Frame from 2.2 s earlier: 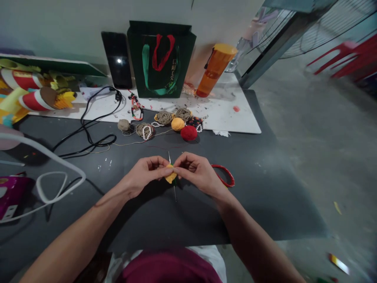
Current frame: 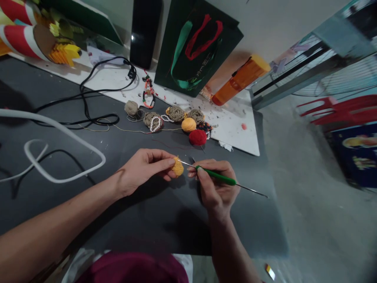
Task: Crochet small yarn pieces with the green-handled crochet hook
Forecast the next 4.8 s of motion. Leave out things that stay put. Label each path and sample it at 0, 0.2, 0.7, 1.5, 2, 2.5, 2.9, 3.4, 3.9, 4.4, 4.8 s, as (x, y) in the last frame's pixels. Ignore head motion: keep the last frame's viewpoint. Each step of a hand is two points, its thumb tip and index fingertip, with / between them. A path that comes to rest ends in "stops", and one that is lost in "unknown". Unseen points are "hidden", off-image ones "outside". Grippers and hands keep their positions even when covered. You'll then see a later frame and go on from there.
small yellow crocheted piece: (177, 167) (177, 167) (178, 171) (179, 169) (178, 167) (173, 172) (170, 171) (178, 167) (178, 169) (177, 168) (175, 167)
green-handled crochet hook: (217, 176) (221, 174) (216, 170) (210, 169) (213, 169) (218, 174) (220, 175) (208, 179) (203, 183) (193, 190) (200, 188)
left hand: (182, 162)/(178, 165) (183, 161)/(178, 165) (184, 164)/(178, 169) (184, 161)/(183, 162) (181, 163)/(182, 154) (176, 165)/(183, 157) (176, 164)/(183, 156) (181, 167)/(182, 155) (183, 168)/(177, 168) stops
right hand: (198, 169)/(202, 169) (201, 168)/(205, 169) (200, 165)/(204, 167) (195, 164)/(198, 165) (198, 164)/(201, 164) (201, 169)/(205, 170) (204, 172)/(208, 173) (188, 166)/(186, 164) (182, 166)/(182, 167) (180, 171)/(175, 172) (186, 169)/(179, 167)

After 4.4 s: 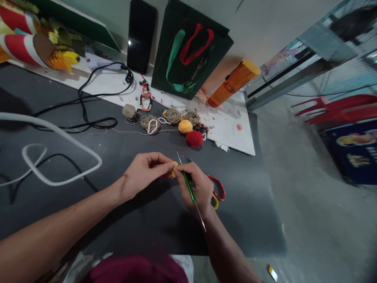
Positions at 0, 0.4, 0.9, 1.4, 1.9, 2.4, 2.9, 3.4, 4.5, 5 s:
green-handled crochet hook: (190, 189) (196, 188) (189, 191) (214, 191) (212, 190) (212, 186) (209, 178) (208, 185) (210, 182) (210, 181)
left hand: (180, 165)/(174, 169) (178, 159)/(172, 167) (179, 159)/(173, 169) (177, 159)/(173, 165) (178, 159)/(174, 167) (179, 160)/(174, 169) (180, 161)/(175, 170) (180, 157)/(175, 170) (180, 161)/(175, 167) (181, 160)/(174, 170)
right hand: (177, 172)/(172, 172) (182, 170)/(176, 168) (178, 171)/(171, 165) (193, 171)/(184, 165) (188, 172)/(188, 177) (188, 171)/(188, 177) (191, 165)/(190, 174) (185, 170)/(185, 175) (189, 167)/(188, 174) (190, 166)/(189, 173)

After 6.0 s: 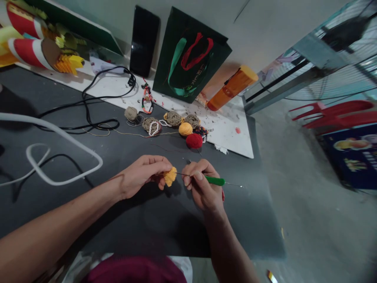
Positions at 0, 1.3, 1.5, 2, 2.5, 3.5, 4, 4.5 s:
small yellow crocheted piece: (170, 176) (175, 172) (176, 169) (178, 171) (179, 174) (177, 162) (178, 166) (174, 160)
green-handled crochet hook: (212, 180) (201, 181) (202, 180) (206, 177) (211, 177) (201, 182) stops
left hand: (178, 166)/(171, 176) (182, 163)/(172, 169) (180, 162)/(172, 168) (182, 171)/(171, 173) (184, 172)/(169, 176) (183, 167)/(173, 165) (183, 167)/(174, 169) (181, 164)/(167, 168)
right hand: (194, 171)/(194, 179) (179, 170)/(178, 172) (178, 170)/(180, 171) (180, 168)/(184, 167) (192, 164)/(187, 164) (181, 165)/(181, 169) (182, 166)/(181, 170) (177, 166)/(179, 167)

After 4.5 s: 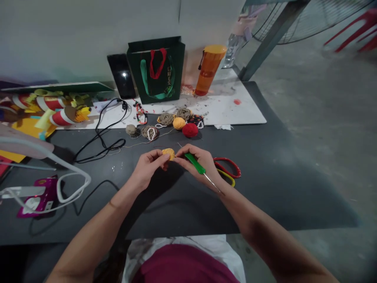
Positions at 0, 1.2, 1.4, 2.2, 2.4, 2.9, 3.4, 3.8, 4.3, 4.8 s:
small yellow crocheted piece: (168, 154) (162, 149) (164, 150) (165, 151) (165, 151) (165, 151) (170, 157) (169, 161) stops
green-handled crochet hook: (196, 164) (200, 177) (197, 174) (193, 177) (192, 177) (193, 176) (210, 160) (204, 163) (201, 167) (203, 166)
left hand: (173, 155)/(167, 163) (165, 149)/(164, 155) (166, 149)/(164, 156) (166, 149)/(166, 157) (166, 150)/(166, 157) (165, 150)/(166, 158) (170, 153)/(168, 164) (168, 155)/(168, 164) (168, 155)/(166, 166) (169, 155)/(166, 168)
right hand: (173, 158)/(177, 159) (180, 163)/(177, 162) (176, 163)/(176, 165) (175, 165)/(173, 167) (175, 165)/(172, 168) (176, 165)/(174, 167) (190, 155)/(185, 160) (182, 162)/(181, 163) (181, 167)/(177, 168) (182, 166)/(179, 167)

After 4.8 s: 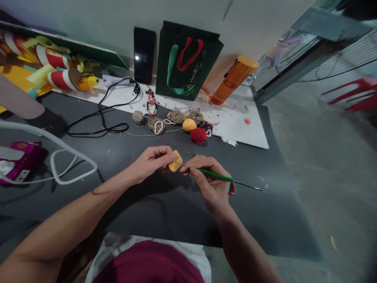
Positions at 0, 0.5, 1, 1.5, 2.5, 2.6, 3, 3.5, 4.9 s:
small yellow crocheted piece: (176, 161) (179, 154) stops
green-handled crochet hook: (217, 175) (224, 175) (223, 175) (222, 176) (222, 176) (222, 176) (218, 180) (218, 170) (225, 172)
left hand: (180, 154)/(171, 165) (180, 157)/(174, 161) (180, 158)/(173, 162) (181, 158)/(173, 163) (181, 156)/(174, 162) (182, 157)/(174, 162) (181, 155)/(173, 161) (182, 155)/(174, 162) (185, 162)/(175, 164)
right hand: (191, 169)/(190, 169) (197, 166)/(196, 167) (196, 167)/(196, 168) (196, 167)/(195, 168) (196, 168)/(195, 170) (196, 168)/(194, 170) (192, 169)/(189, 170) (195, 164)/(195, 166) (207, 156)/(197, 155)

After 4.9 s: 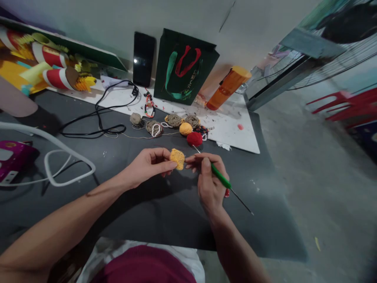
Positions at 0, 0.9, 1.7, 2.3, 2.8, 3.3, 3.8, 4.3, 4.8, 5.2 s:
small yellow crocheted piece: (177, 159) (166, 147) (170, 155) (176, 163) (175, 165) (178, 169) (183, 181) (184, 183) (184, 184) (184, 179)
green-handled crochet hook: (220, 176) (181, 177) (176, 198) stops
red and yellow handled scissors: hidden (214, 185) (214, 185) (214, 185) (207, 179) (219, 214) (203, 215) (200, 213) (200, 212) (224, 191)
left hand: (182, 165)/(172, 167) (169, 146)/(164, 154) (177, 156)/(171, 162) (183, 168)/(178, 165) (180, 166)/(176, 166) (183, 170)/(177, 169) (189, 184)/(182, 183) (189, 187)/(182, 184) (189, 187)/(183, 185) (189, 182)/(182, 181)
right hand: (203, 160)/(193, 159) (178, 166)/(171, 168) (176, 156)/(174, 160) (184, 159)/(182, 163) (214, 191)/(208, 177) (202, 215)/(195, 193) (185, 207)/(186, 199) (184, 204)/(189, 208) (185, 201)/(188, 207) (216, 191)/(220, 183)

